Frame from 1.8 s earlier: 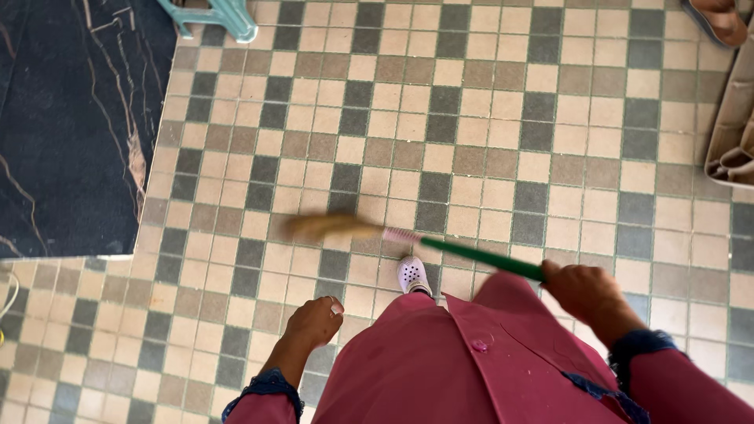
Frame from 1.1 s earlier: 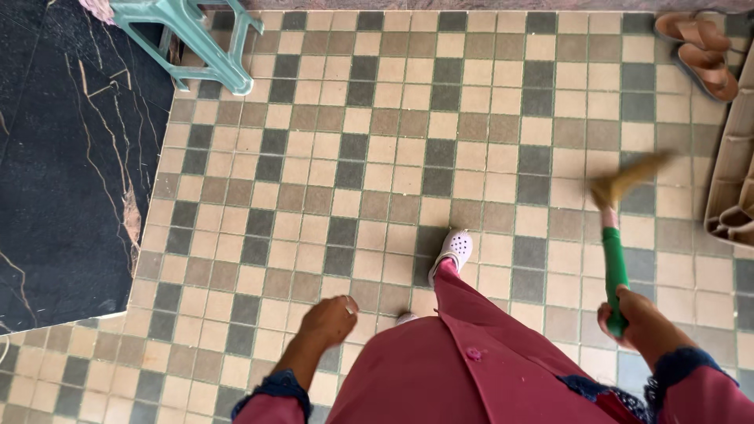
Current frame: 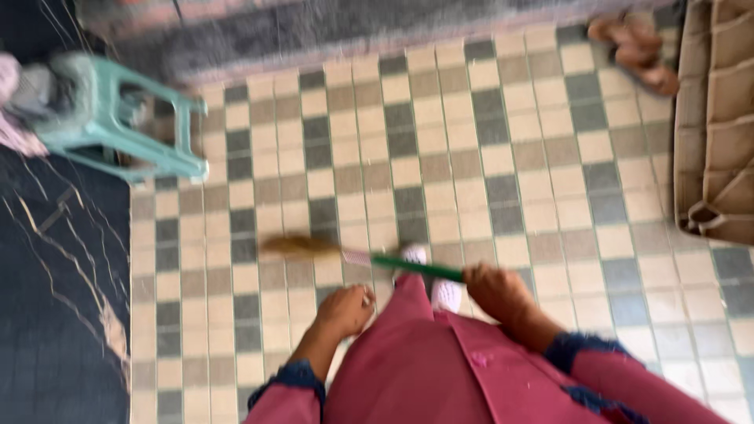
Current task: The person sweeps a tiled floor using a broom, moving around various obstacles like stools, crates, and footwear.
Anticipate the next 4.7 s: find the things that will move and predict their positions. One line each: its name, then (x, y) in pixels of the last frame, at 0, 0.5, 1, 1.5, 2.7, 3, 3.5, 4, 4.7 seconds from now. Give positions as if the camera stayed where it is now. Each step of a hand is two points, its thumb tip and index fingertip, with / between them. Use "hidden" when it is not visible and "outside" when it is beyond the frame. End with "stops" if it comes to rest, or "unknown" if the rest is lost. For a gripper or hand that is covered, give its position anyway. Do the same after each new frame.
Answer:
grass broom with green handle: (377, 259) (428, 166) (580, 223) (611, 378) (441, 249) (484, 277) (626, 359) outside (677, 410)
left hand: (370, 303)/(372, 299) (326, 287)/(329, 285) (326, 256)/(329, 252) (346, 234)/(349, 231) (421, 257)/(423, 254) (398, 268)/(399, 264) (458, 306)/(458, 300) (479, 325)/(478, 318) (577, 369)/(571, 362)
right hand: (473, 277)/(478, 274) (492, 230)/(513, 241) (595, 295)/(589, 315) (593, 419)/outside (506, 349)/(515, 351) (541, 392)/(556, 401) outside outside outside

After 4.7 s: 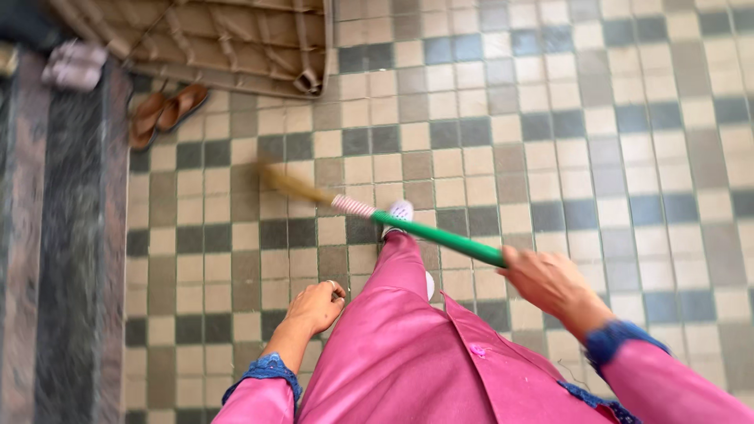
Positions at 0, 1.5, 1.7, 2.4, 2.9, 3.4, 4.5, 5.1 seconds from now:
grass broom with green handle: (378, 217) (514, 80) (457, 79) (652, 5) outside outside outside outside
left hand: (340, 301)/(342, 295) (379, 117)/(380, 120) (392, 107)/(391, 111) (469, 69)/(466, 75) (478, 63)/(471, 69) outside outside outside
right hand: (499, 270)/(515, 259) (584, 180)/(606, 183) (545, 135)/(559, 127) (710, 56)/(723, 89) (703, 1)/(727, 15) outside outside outside

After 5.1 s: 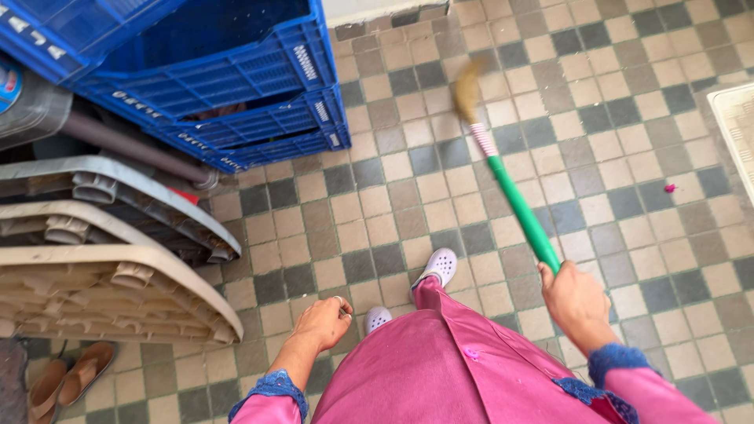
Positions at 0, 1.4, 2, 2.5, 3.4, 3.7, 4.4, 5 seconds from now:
grass broom with green handle: (495, 161) (623, 53) (443, 54) (526, 32) (566, 24) outside (446, 190) outside
left hand: (347, 317)/(347, 310) (417, 151)/(414, 153) (402, 98)/(399, 103) (422, 130)/(417, 134) (510, 164)/(502, 168) (530, 219)/(521, 223) (528, 362)/(519, 356) (540, 420)/(532, 413)
right hand: (541, 266)/(564, 279) (643, 130)/(661, 156) (520, 82)/(532, 76) (621, 62)/(638, 79) (602, 53)/(601, 54) (537, 16)/(540, 16) (476, 217)/(480, 213) (521, 394)/(504, 388)

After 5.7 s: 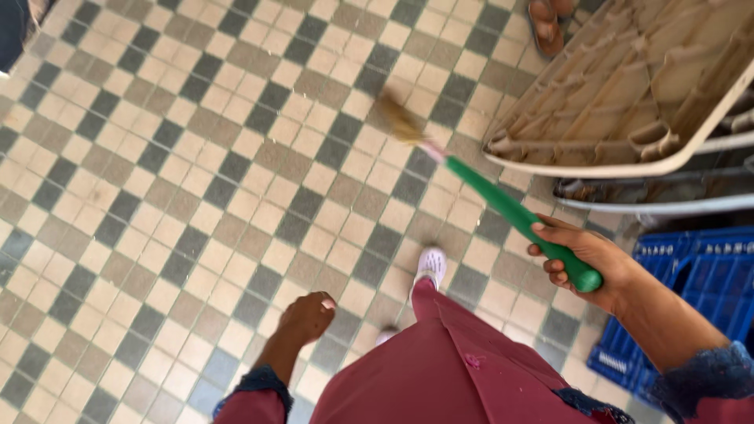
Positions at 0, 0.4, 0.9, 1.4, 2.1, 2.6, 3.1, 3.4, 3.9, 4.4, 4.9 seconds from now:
grass broom with green handle: (452, 164) (525, 132) (389, 166) (349, 101) outside outside outside outside outside outside outside
left hand: (330, 310)/(331, 306) (380, 264)/(380, 260) (371, 245)/(373, 243) (340, 178)/(341, 181) (292, 115)/(296, 121) (303, 87)/(307, 95) (350, 12)/(351, 20) (347, 32)/(347, 41) outside/(365, 5) (351, 5)/(352, 16) outside
right hand: (540, 231)/(532, 219) (549, 195)/(557, 176) (456, 220)/(442, 193) (440, 116)/(428, 108) outside/(480, 1) (400, 26)/(394, 24) outside outside outside outside outside

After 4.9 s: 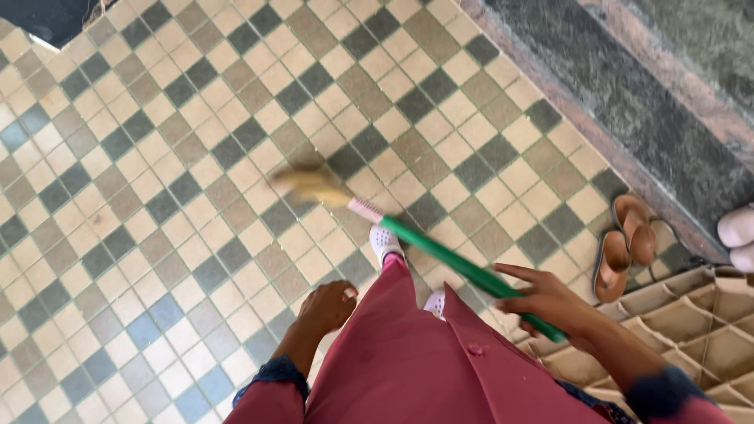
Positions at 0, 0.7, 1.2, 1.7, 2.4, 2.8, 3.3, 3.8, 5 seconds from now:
grass broom with green handle: (389, 223) (734, 160) (645, 91) outside (716, 55) (655, 30) outside outside outside
left hand: (351, 300)/(354, 294) (332, 206)/(335, 208) (392, 192)/(392, 193) (434, 205)/(432, 207) (494, 186)/(488, 187) (488, 174)/(484, 181) (470, 153)/(462, 158) (444, 84)/(442, 91) (483, 72)/(477, 79)
right hand: (496, 304)/(494, 266) (693, 198)/(691, 201) (628, 164)/(635, 167) (626, 76)/(613, 66) (753, 155)/outside (708, 127)/(705, 102) (729, 31)/(694, 38) outside/(647, 4) outside

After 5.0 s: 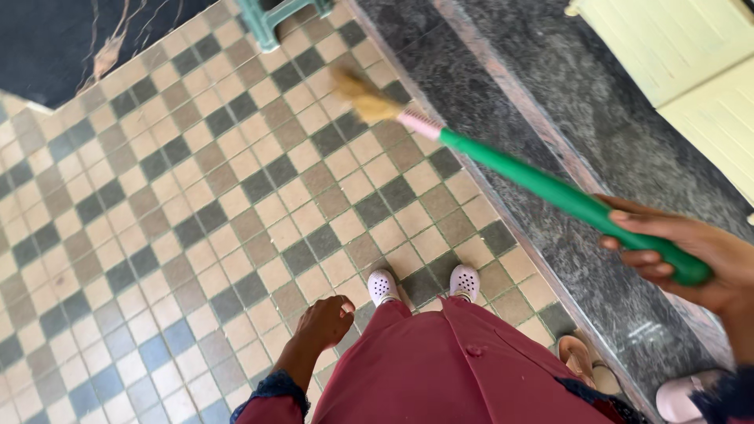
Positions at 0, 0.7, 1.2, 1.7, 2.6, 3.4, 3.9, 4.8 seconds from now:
grass broom with green handle: (448, 138) (599, 138) (573, 113) (571, 77) (577, 79) (479, 158) (446, 193) (247, 345)
left hand: (348, 316)/(350, 311) (362, 341)/(364, 335) (388, 365)/(388, 356) (405, 369)/(406, 364) (411, 385)/(409, 377) (407, 393)/(405, 384) (373, 415)/(374, 405) (294, 402)/(298, 392)
right hand: (620, 220)/(598, 201) (606, 230)/(619, 208) (606, 183)/(601, 167) (660, 145)/(655, 142) (624, 148)/(617, 135) (561, 222)/(550, 209) (499, 246)/(499, 236) (336, 334)/(333, 313)

